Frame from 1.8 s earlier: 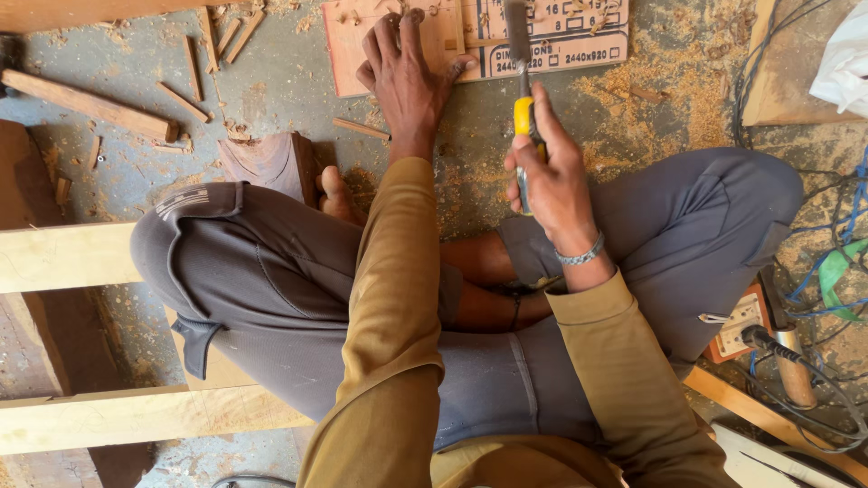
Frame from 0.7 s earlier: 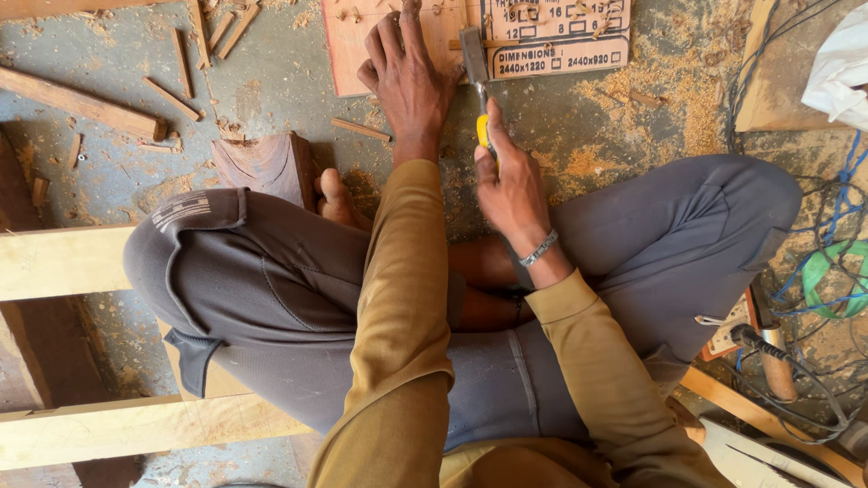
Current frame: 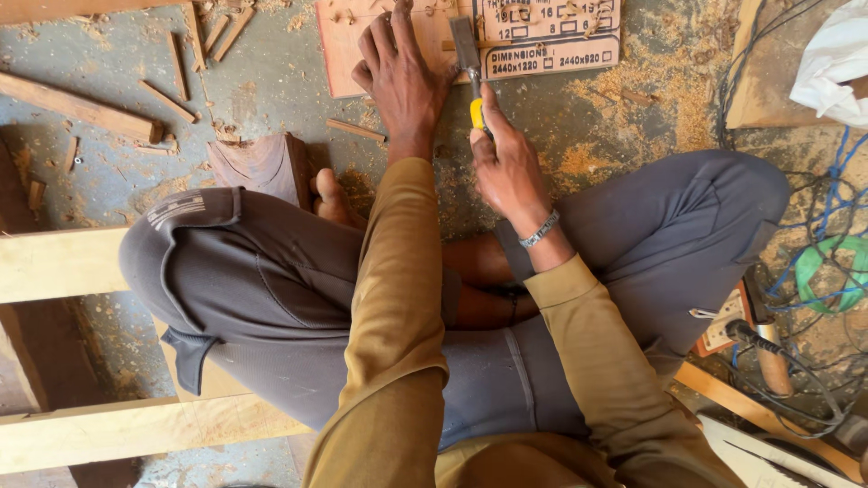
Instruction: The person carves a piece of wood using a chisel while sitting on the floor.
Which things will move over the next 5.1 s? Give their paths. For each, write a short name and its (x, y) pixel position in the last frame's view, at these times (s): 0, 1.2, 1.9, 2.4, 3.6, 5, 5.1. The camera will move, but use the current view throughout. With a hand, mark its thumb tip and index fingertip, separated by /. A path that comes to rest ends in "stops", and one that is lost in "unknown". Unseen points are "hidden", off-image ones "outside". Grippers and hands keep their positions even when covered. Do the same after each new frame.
yellow-handled chisel: (479, 106) (478, 119) (472, 83) (474, 72) (527, 91) (490, 124) (481, 111)
left hand: (460, 64)/(401, 3) (447, 63)/(405, 3) (467, 64)/(406, 5) (469, 65)/(406, 7) (463, 40)/(438, 53) (450, 63)/(426, 33) (453, 62)/(426, 30)
right hand: (482, 150)/(492, 104) (473, 132)/(487, 78) (471, 109)/(483, 54) (478, 115)/(493, 59) (519, 117)/(537, 63) (492, 158)/(496, 106) (473, 119)/(485, 65)

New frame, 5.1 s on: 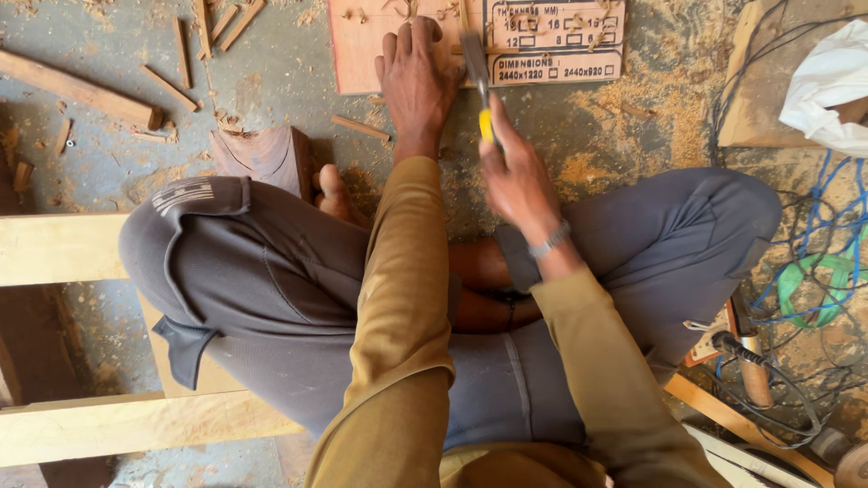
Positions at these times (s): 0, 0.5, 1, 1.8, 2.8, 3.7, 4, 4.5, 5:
yellow-handled chisel: (486, 117) (483, 104) (482, 89) (482, 76) (477, 78) (538, 92) (522, 95) (485, 94) (475, 94)
thin tapered wooden peg: (464, 22) (461, 13) (464, 4) hidden hidden (451, 15) (452, 18) (457, 7) (455, 5)
left hand: (457, 68)/(433, 35) (456, 70)/(431, 35) (464, 68)/(431, 35) (472, 65)/(427, 23) (466, 68)/(427, 27) (458, 37)/(442, 44) (466, 54)/(440, 55) (467, 66)/(430, 42) (457, 72)/(428, 35)
right hand: (477, 124)/(493, 71) (483, 133)/(494, 81) (478, 113)/(492, 55) (481, 107)/(497, 54) (478, 101)/(490, 58) (535, 110)/(549, 71) (508, 137)/(537, 77) (481, 128)/(493, 72) (470, 123)/(484, 68)

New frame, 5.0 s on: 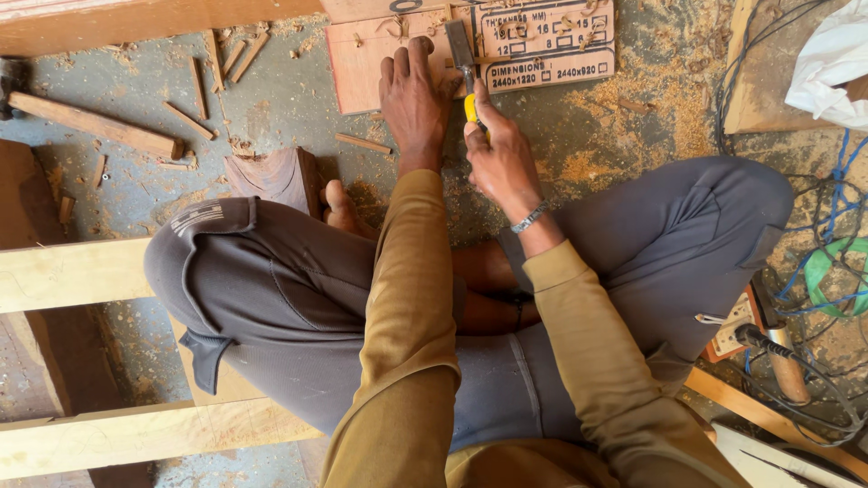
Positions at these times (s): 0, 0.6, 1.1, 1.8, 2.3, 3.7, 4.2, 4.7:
yellow-handled chisel: (472, 102) (474, 98) (468, 87) (569, 65) (591, 72) (550, 124) (564, 86) (581, 32)
thin tapered wooden peg: (449, 19) hidden hidden hidden outside (495, 130) (492, 86) (507, 7)
left hand: (456, 82)/(425, 49) (459, 75)/(420, 37) (464, 74)/(418, 34) (450, 1)/outside outside (505, 74)/(478, 96) (510, 59)/(489, 36) (525, 53)/outside
right hand: (469, 130)/(479, 76) (472, 127)/(482, 73) (472, 116)/(483, 67) (576, 82)/(570, 57) (600, 93)/(589, 65) (506, 148)/(522, 136) (510, 123)/(537, 108) (533, 67)/(546, 63)

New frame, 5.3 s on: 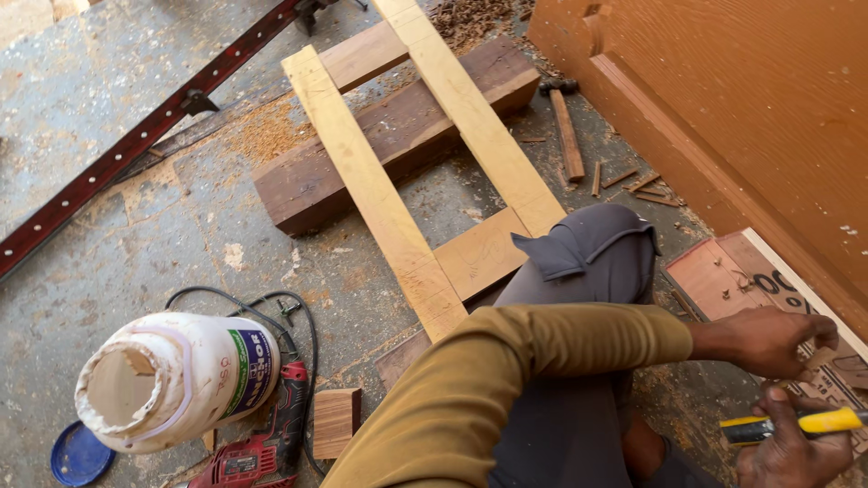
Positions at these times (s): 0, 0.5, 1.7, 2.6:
yellow-handled chisel: (834, 422) (803, 423) (814, 443) (813, 441)
thin tapered wooden peg: (818, 361) (778, 365) (762, 367) (757, 364)
left hand: (826, 392)/(853, 348) (761, 385)/(794, 347) (768, 351)/(795, 340) (759, 343)/(780, 329)
right hand: (768, 400)/(784, 409) (742, 395)/(761, 413) (753, 404)/(778, 419) (759, 401)/(779, 418)

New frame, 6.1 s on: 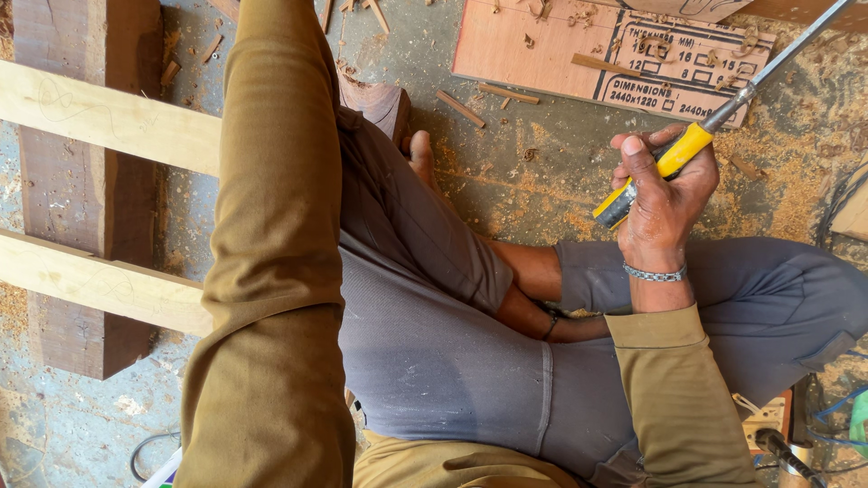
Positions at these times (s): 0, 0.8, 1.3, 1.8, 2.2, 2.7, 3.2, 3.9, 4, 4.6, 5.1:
yellow-handled chisel: (694, 140) (689, 137) (714, 138) (703, 135) (701, 134) (694, 137) (690, 136) (687, 135) (689, 135) (670, 128) (634, 158)
thin tapered wooden peg: hidden hidden (583, 26) (570, 37) (557, 26) (559, 24) (560, 23) (575, 32) (575, 32) (577, 38) (580, 38)
right hand: (627, 140)/(661, 137) (625, 136)/(655, 133) (650, 134)/(677, 134) (643, 134)/(667, 134) (640, 134)/(664, 134) (635, 137)/(658, 135) (631, 138)/(654, 136) (630, 135)/(653, 136) (629, 136)/(652, 135) (639, 163)/(666, 117) (605, 184)/(639, 152)

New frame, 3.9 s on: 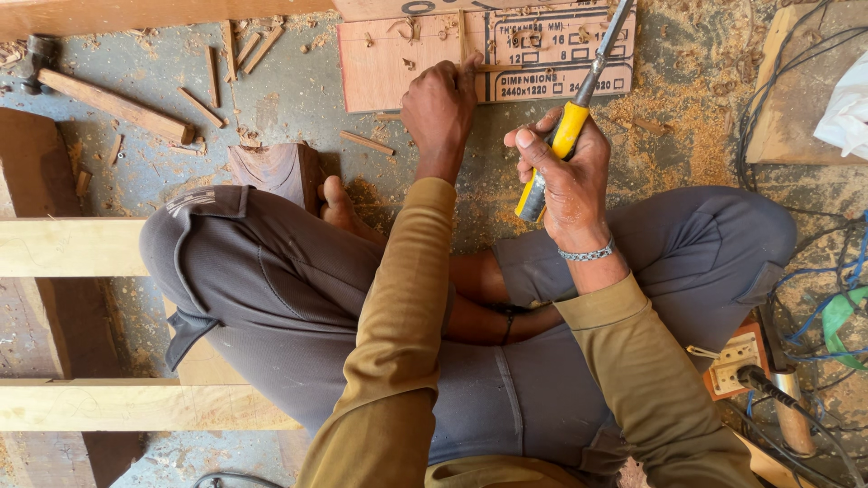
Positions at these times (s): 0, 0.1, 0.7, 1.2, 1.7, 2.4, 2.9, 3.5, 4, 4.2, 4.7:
yellow-handled chisel: (574, 117) (575, 116) (562, 111) (548, 143) (523, 145) (517, 140) (494, 155) (481, 150) (478, 126) (478, 108) (476, 97)
left hand: (474, 56)/(457, 98) (479, 59)/(455, 99) (473, 90)/(437, 91) (475, 83)/(437, 87) (477, 82)/(438, 85) (473, 82)/(438, 84) (465, 81)/(443, 84) (460, 84)/(443, 85) (466, 83)/(447, 89) stops
right hand: (522, 130)/(545, 124) (522, 131)/(545, 124) (543, 151)/(557, 101) (527, 174)/(552, 135) (506, 177)/(529, 136) (508, 178)/(523, 132) (491, 189)/(504, 133) (478, 178)/(493, 126) (476, 146)/(493, 93) (477, 135)/(493, 81) (475, 129)/(493, 80)

